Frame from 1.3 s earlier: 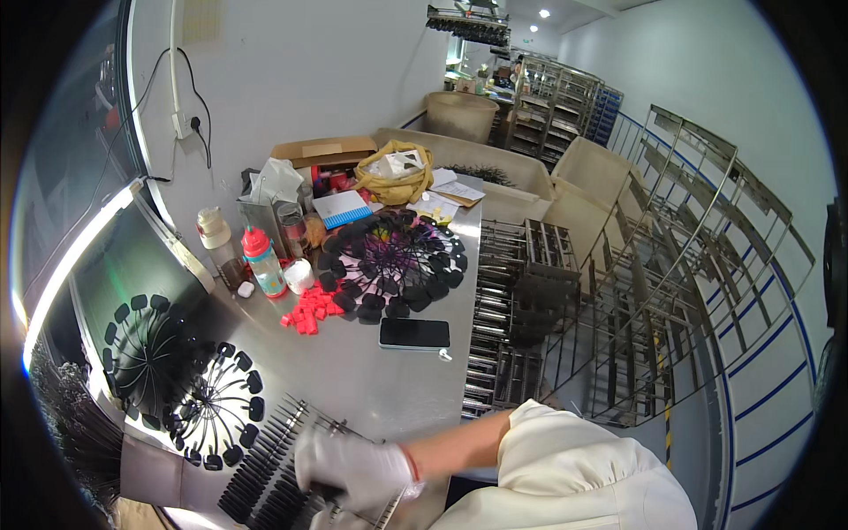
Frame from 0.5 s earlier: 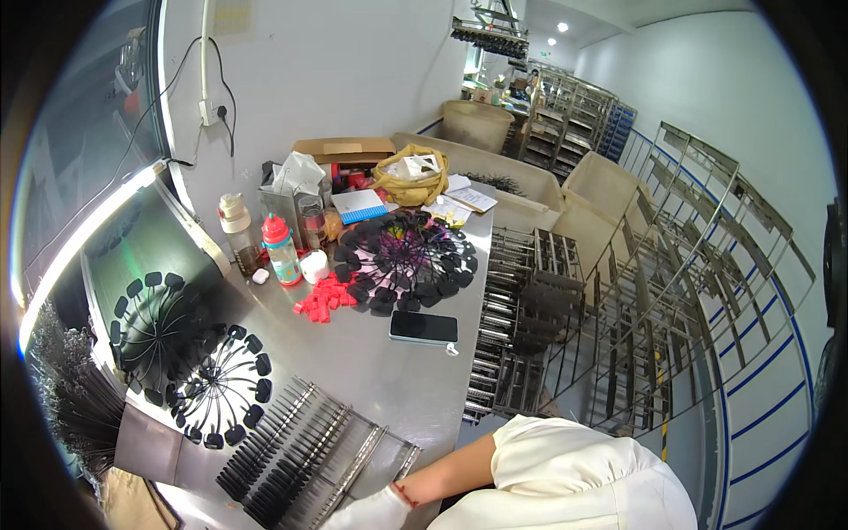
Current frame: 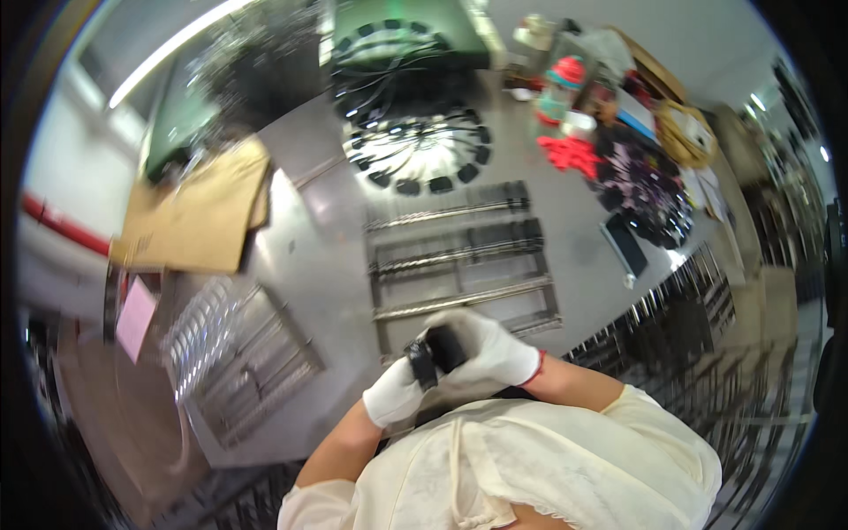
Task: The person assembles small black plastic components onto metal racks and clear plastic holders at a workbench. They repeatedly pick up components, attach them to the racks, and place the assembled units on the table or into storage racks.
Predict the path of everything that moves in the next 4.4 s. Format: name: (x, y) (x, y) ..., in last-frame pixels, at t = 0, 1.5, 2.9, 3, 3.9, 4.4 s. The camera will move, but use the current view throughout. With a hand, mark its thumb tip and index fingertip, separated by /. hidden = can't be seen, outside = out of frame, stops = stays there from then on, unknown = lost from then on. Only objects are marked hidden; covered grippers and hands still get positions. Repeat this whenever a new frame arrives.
stack of black lenses: (445, 347) (435, 315) (464, 302) (473, 307) hidden hidden
stack of black lenses: (421, 364) (336, 402) (387, 389) (367, 393) (499, 299) (473, 308)
left hand: (430, 371)/(445, 346) (340, 375)/(348, 361) (383, 353)/(382, 324) (369, 358)/(365, 331) (427, 338)/(405, 289) (418, 333)/(400, 288)
right hand: (448, 382)/(425, 323) (462, 337)/(443, 313) (469, 331)/(456, 297) (473, 334)/(460, 298) (493, 321)/(487, 288) (475, 330)/(459, 315)

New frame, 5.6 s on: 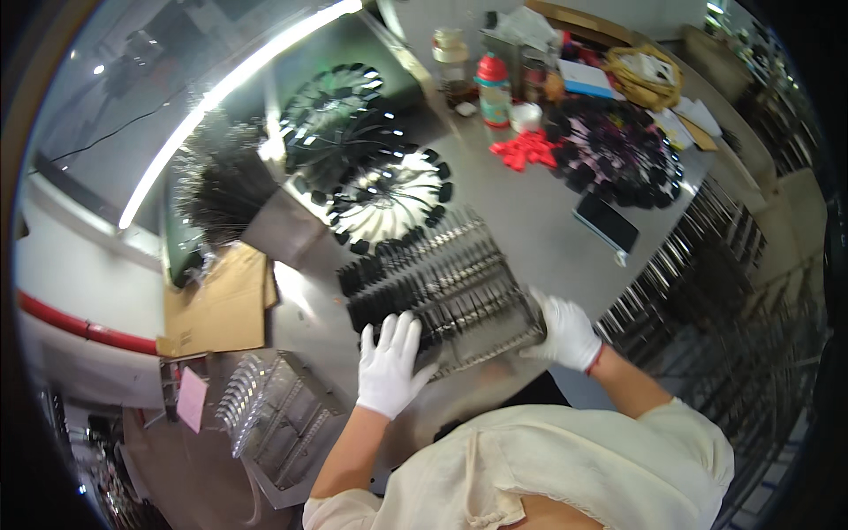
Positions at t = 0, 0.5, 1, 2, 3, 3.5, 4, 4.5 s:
slotted metal lens rack: (437, 302) (437, 304) (443, 317) (491, 325) (466, 332) (462, 350) (462, 343) (423, 338)
thin metal wire pin: hidden hidden (188, 232) (365, 373) hidden hidden hidden hidden
black spoked lens wheel: (347, 148) (347, 148) (347, 148) (347, 148) (347, 148) (347, 148) (347, 148) (390, 196)
left hand: (432, 369)/(413, 322) (229, 249)/(216, 249) (155, 247)/(145, 242) (289, 363)/(301, 365) (368, 359)/(375, 360) (383, 385)/(392, 388) (411, 409)/(392, 382) (473, 368)/(464, 334)
right hand: (528, 343)/(534, 287) (549, 322)/(551, 304) (548, 337)/(549, 317) (596, 332)/(591, 308) (576, 341)/(576, 318) (560, 375)/(562, 352) (560, 359)/(575, 348) (419, 202)/(422, 198)

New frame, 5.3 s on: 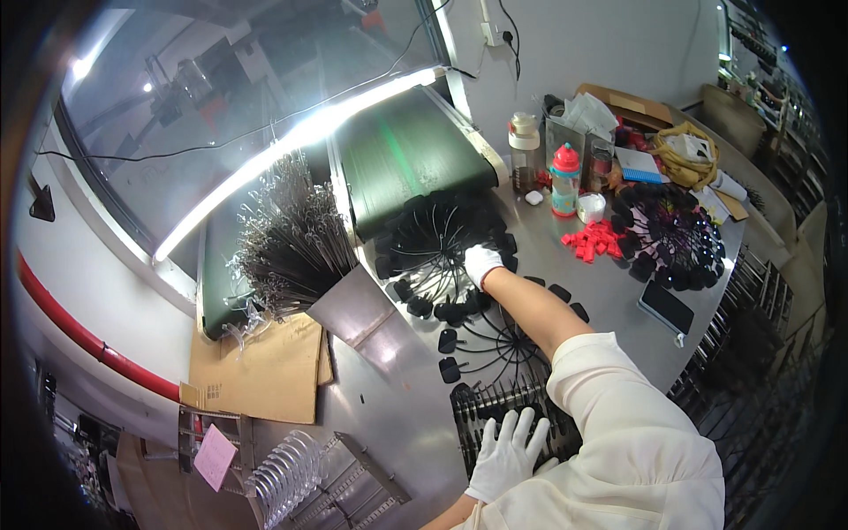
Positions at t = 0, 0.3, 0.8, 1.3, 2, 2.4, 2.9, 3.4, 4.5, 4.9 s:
slotted metal lens rack: (517, 427) (518, 429) (552, 425) stops
black spoked lens wheel: (514, 344) (514, 344) (514, 344) (504, 281) (527, 275) (539, 310) (539, 310) (504, 287) (502, 483) outside
black spoked lens wheel: (444, 262) (442, 229) (463, 113) (497, 119) (547, 304) (541, 400) (418, 422) (343, 388) (478, 484) outside
left hand: (550, 458)/(543, 419) (553, 456)/(540, 417) (521, 413)/(518, 376) (510, 304)/(487, 261) (497, 306)/(489, 266) (493, 386)/(483, 338) (404, 433)/(386, 385) (351, 397)/(329, 341) (555, 483)/(491, 401) outside/(481, 494)
right hand: (468, 257)/(472, 260) (469, 232)/(473, 232) (477, 138)/(480, 134) (498, 135)/(501, 135) (559, 331)/(560, 319) (556, 408)/(543, 368) (469, 448)/(441, 411) (474, 271)/(476, 259) (521, 427)/(496, 437) (504, 355)/(468, 321)

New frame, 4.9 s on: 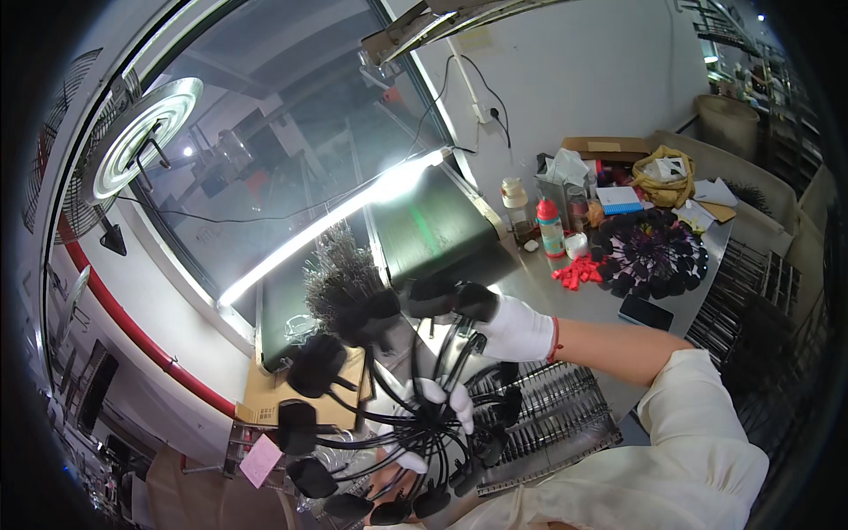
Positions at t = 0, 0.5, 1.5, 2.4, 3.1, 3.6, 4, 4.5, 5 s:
black spoked lens wheel: (424, 427) (409, 414) (389, 399) (418, 393) (422, 405) (368, 359) (391, 380) (442, 374) (428, 356)
black spoked lens wheel: (421, 427) (406, 414) (388, 398) (416, 392) (416, 405) (354, 365) (389, 384) (435, 374) (422, 355)
small pile of black lenses: hidden hidden (533, 339) (459, 338) (548, 313) (581, 302) (591, 309) (602, 315) (602, 315)
left hand: (426, 470)/(436, 391) (411, 456)/(423, 388) (401, 412)/(418, 372) (438, 412)/(432, 358) (454, 389)/(452, 342) (359, 347)/(330, 327) (476, 383)/(452, 360) (474, 367)/(444, 334) (487, 358)/(453, 316)
right hand: (471, 337)/(442, 312) (484, 326)/(459, 315) (534, 351)/(523, 351) (459, 342)/(453, 325) (452, 377)/(427, 350) (570, 325)/(568, 316) (585, 317)/(586, 293) (489, 362)/(484, 355) (483, 379)/(476, 368)

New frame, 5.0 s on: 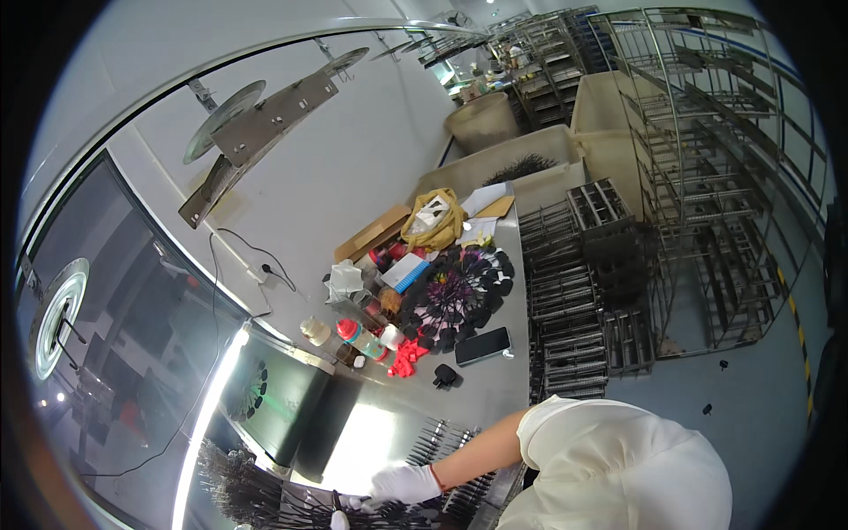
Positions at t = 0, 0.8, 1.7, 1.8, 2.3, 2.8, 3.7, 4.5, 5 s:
black spoked lens wheel: (325, 510) (330, 521) (361, 513) (369, 501) (377, 482) hidden hidden hidden hidden
black spoked lens wheel: (325, 510) (330, 521) (361, 513) (369, 501) (377, 482) hidden hidden hidden hidden
stack of black lenses: hidden hidden hidden hidden (451, 519) (456, 529) (482, 529) outside (439, 495)
left hand: (364, 485)/(319, 471) (375, 495)/(322, 481) (388, 505)/(333, 487) (392, 507)/(353, 476) (393, 503)/(385, 465) (403, 504)/(391, 473) (487, 518)/(499, 510) outside/(492, 520) outside
right hand: (391, 494)/(378, 491) (401, 525)/(388, 524) (424, 521)/outside (421, 522)/outside (452, 529)/(431, 527) outside outside/(460, 526) outside (451, 484)/(417, 487)

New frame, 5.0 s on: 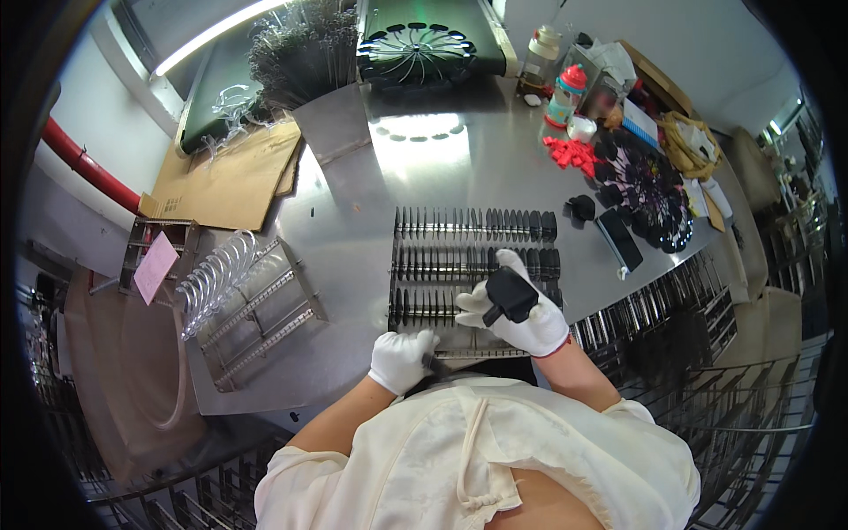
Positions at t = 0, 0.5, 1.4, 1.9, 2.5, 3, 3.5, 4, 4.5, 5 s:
stack of black lenses: (510, 294) (440, 277) (452, 293) (497, 293) hidden hidden hidden hidden hidden hidden
stack of black lenses: (432, 363) (366, 313) (365, 311) (385, 341) (421, 353) (503, 319) (498, 292) (541, 290) hidden hidden
left hand: (432, 342)/(429, 341) (378, 280)/(381, 275) (374, 293)/(386, 294) (395, 305)/(399, 289) (437, 351)/(452, 331) (485, 352)/(491, 350) (440, 316)/(437, 266) (438, 312)/(433, 261) (529, 332)/(545, 279) (388, 333)/(384, 282)
right hand: (543, 308)/(497, 256) (441, 305)/(435, 276) (451, 318)/(439, 294) (492, 321)/(485, 282) (484, 346)/(481, 288) (511, 338)/(502, 296) (495, 314)/(485, 298) (544, 312)/(536, 286) (546, 310)/(546, 273) (543, 311)/(564, 271)

